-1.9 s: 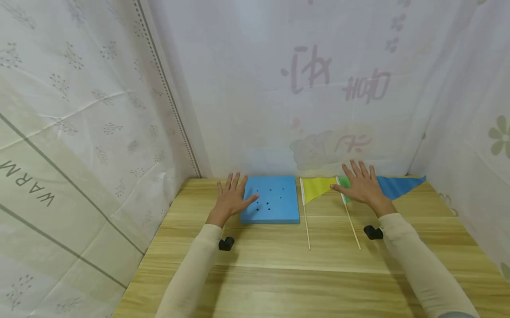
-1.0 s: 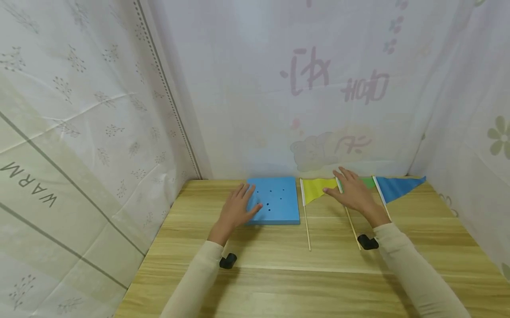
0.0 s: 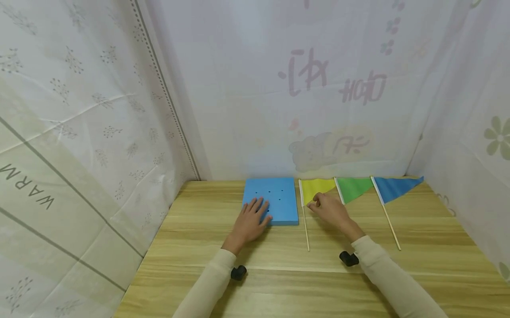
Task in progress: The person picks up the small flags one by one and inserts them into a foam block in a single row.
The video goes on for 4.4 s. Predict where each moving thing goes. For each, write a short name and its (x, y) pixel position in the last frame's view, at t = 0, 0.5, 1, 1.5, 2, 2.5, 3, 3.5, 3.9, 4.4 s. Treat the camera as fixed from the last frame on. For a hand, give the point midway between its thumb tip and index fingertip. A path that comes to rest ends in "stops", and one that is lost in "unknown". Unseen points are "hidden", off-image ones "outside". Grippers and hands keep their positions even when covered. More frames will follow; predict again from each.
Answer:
yellow pennant flag on a stick: (309, 191) (310, 192) (312, 191) (312, 190) (314, 186) (312, 179) (311, 169) (310, 154) (307, 147) (302, 138)
right hand: (305, 204) (303, 218) (309, 219) (308, 219) (308, 216) (306, 209) (304, 203) (302, 194) (299, 188) (294, 180)

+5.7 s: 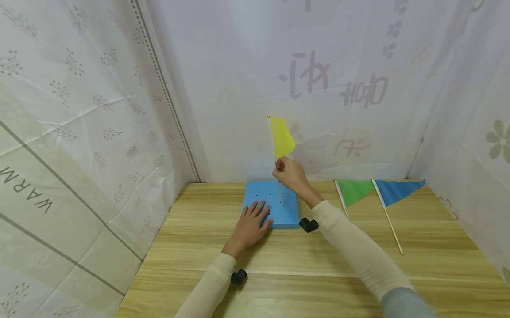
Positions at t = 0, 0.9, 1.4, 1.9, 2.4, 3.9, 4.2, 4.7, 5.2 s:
yellow pennant flag on a stick: (280, 143) (264, 145) (260, 146) (258, 148) (257, 150) (256, 155) stops
right hand: (269, 171) (253, 171) (250, 171) (247, 172) (246, 174) (272, 175) (288, 175) (314, 175) (334, 184)

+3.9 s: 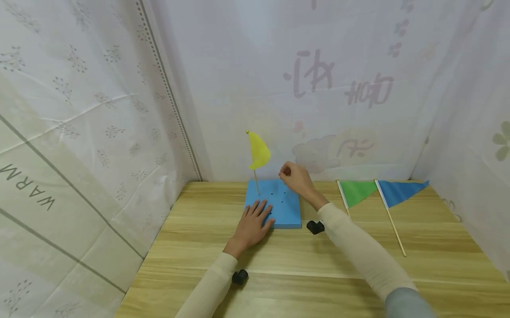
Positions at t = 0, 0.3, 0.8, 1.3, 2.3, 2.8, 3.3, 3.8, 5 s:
green pennant flag on a stick: (351, 193) (351, 193) (351, 193) (351, 193) (351, 193) (351, 195) (351, 196) (353, 195) (350, 178)
right hand: (274, 174) (291, 175) (317, 175) (337, 185) (346, 221) (350, 224) (350, 225) (350, 226) (349, 210)

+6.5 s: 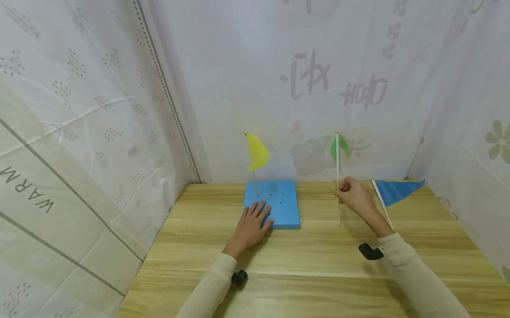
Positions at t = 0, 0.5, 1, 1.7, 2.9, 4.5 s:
green pennant flag on a stick: (339, 148) (337, 143) (328, 140) (319, 135) (298, 134) (275, 143)
right hand: (334, 192) (327, 184) (319, 179) (309, 173) (289, 169) (263, 172)

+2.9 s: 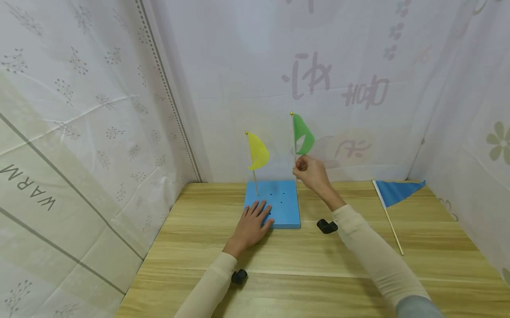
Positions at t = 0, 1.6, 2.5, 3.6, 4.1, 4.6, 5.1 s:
green pennant flag on a stick: (300, 134) (276, 142) (276, 148) (277, 155) stops
right hand: (290, 169) (264, 172) (264, 177) (284, 181) (308, 182) (331, 185) (352, 187)

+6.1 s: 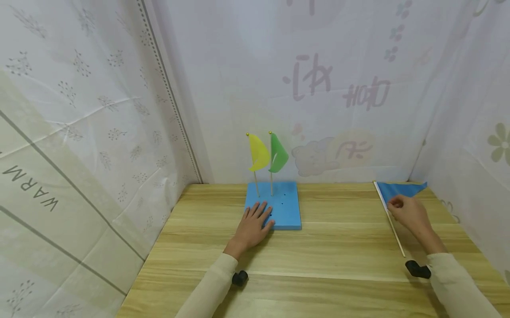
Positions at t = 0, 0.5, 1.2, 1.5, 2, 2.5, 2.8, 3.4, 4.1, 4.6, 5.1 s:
blue pennant flag on a stick: (392, 192) (392, 192) (394, 196) (397, 196) (391, 192) (389, 180) (385, 172) (382, 158) (373, 144) (360, 145) (347, 142)
right hand: (384, 206) (387, 219) (390, 227) (390, 227) (384, 223) (378, 214) (375, 209) (366, 197) (351, 186) (340, 180) (331, 177)

